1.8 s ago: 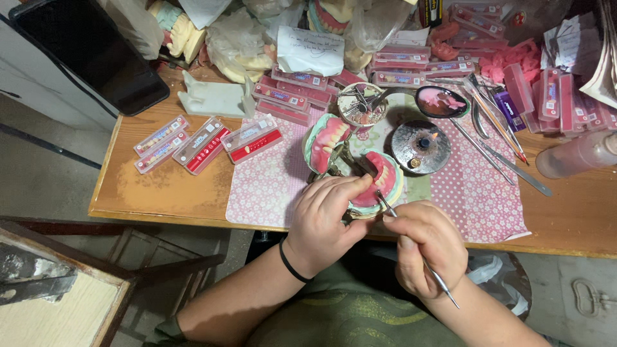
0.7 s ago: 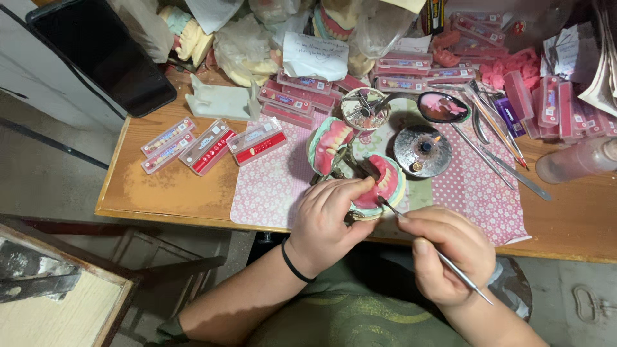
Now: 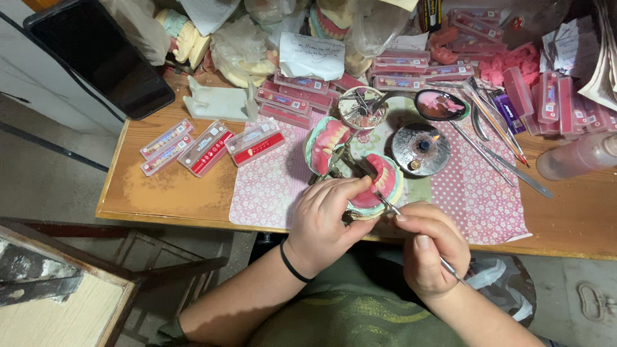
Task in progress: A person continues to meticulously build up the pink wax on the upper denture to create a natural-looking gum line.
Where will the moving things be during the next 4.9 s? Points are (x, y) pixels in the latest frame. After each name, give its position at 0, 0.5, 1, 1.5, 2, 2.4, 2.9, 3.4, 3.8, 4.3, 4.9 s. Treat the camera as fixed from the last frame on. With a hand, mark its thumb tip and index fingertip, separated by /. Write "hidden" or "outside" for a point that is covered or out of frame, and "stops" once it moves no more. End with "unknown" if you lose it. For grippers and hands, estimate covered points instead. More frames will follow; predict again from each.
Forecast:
articulator with pink wax dentures: (352, 166) (352, 165) (351, 167) (351, 166) (358, 171) (358, 171) (358, 171) (358, 171) (358, 171) (358, 171) (365, 170)
metal wax carving tool: (424, 240) (412, 240) (405, 240) (394, 227) (449, 211) (451, 213) (490, 179) (488, 173) (486, 173) (486, 170) (481, 169)
left hand: (376, 214)/(368, 181) (372, 214)/(367, 181) (378, 215)/(365, 182) (373, 214)/(364, 182) (365, 196)/(372, 183) (364, 190)/(368, 186) (406, 147)/(401, 141) (428, 92)/(437, 99) (445, 95)/(440, 84) (346, 155)/(336, 78) (349, 172)/(334, 110)
right hand: (421, 239)/(399, 222) (414, 242)/(392, 224) (402, 244)/(383, 221) (397, 245)/(375, 220) (442, 222)/(428, 196) (446, 222)/(429, 197) (484, 175)/(469, 157) (482, 169)/(467, 154) (478, 170)/(468, 155) (500, 163)/(472, 158) (498, 165)/(472, 158)

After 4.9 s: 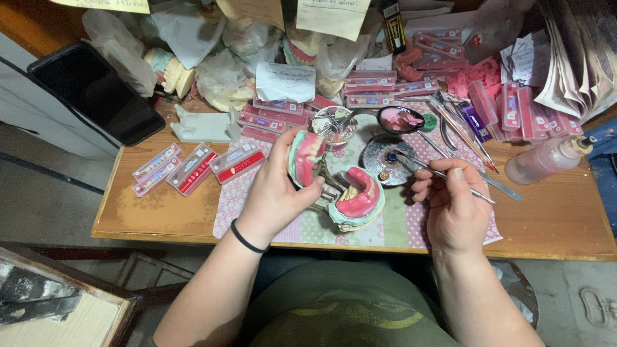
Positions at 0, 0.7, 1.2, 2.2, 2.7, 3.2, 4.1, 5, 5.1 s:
metal wax carving tool: (443, 175) (442, 176) (442, 176) (412, 215) (411, 217) (417, 215) (470, 163) (410, 215) (415, 220)
left hand: (319, 184)/(302, 128) (317, 180)/(290, 132) stops
right hand: (457, 171)/(436, 165) (454, 171)/(433, 165) (455, 171)/(434, 165) (419, 223)/(401, 212) (421, 223)/(401, 211) (435, 221)/(411, 207) (483, 157)/(464, 157) (418, 229)/(403, 216) (423, 230)/(408, 220)

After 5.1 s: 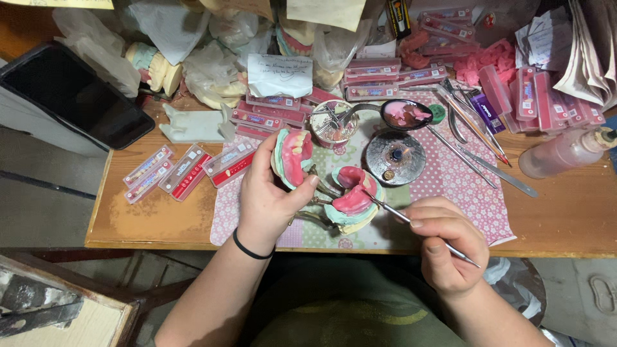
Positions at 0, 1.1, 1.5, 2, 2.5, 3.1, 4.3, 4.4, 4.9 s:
articulator with pink wax dentures: (326, 186) (325, 186) (324, 186) (325, 185) (324, 186) (321, 183) (318, 177) stops
metal wax carving tool: (422, 229) (425, 234) (426, 228) (431, 224) (483, 156) (465, 180) (452, 176) stops
left hand: (314, 180)/(281, 134) (313, 179)/(281, 133) (312, 179)/(283, 134) (311, 179)/(283, 133) (314, 183)/(287, 130) (311, 178)/(297, 131) (311, 176)/(312, 121) (302, 179)/(305, 127) (192, 170)/(174, 181)
right hand: (431, 242)/(414, 228) (436, 246)/(418, 234) (439, 241)/(421, 229) (444, 235)/(426, 222) (486, 152)/(481, 147) (466, 182)/(462, 173) (340, 231)/(351, 177) (338, 232)/(350, 177) (348, 234)/(356, 172)

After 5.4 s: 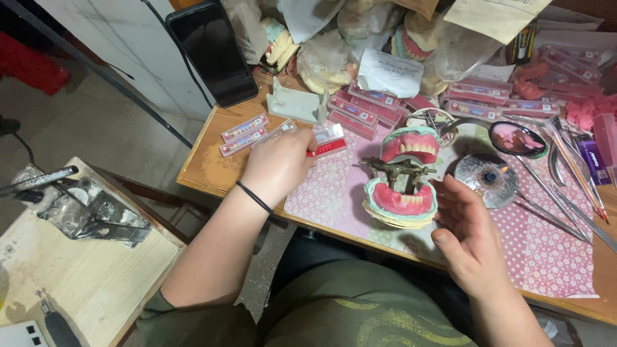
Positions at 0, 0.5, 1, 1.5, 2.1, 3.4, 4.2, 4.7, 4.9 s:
left hand: (312, 160)/(309, 150) (311, 159)/(310, 153) (318, 155)/(318, 151) (397, 190)/(401, 188) (402, 191)/(404, 189) (398, 193)/(403, 190) stops
right hand: (438, 234)/(447, 182) (438, 231)/(446, 183) (438, 224)/(444, 178) (439, 213)/(436, 175) (427, 218)/(434, 178) stops

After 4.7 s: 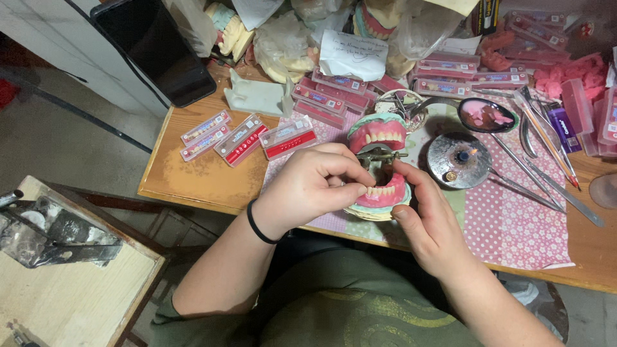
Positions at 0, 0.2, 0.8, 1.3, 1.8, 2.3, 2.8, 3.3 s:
left hand: (362, 188)/(372, 183) (363, 188)/(372, 182) (365, 189)/(372, 185) (365, 188)/(371, 182) (364, 187)/(369, 182) (365, 187)/(372, 183) (364, 187)/(371, 183) (352, 121)/(361, 93)
right hand: (397, 208)/(399, 164) (397, 208)/(399, 164) (397, 208)/(398, 163) (398, 208)/(398, 163) (397, 207)/(399, 163) (397, 207)/(399, 164) (398, 208)/(398, 164) (383, 224)/(406, 154)

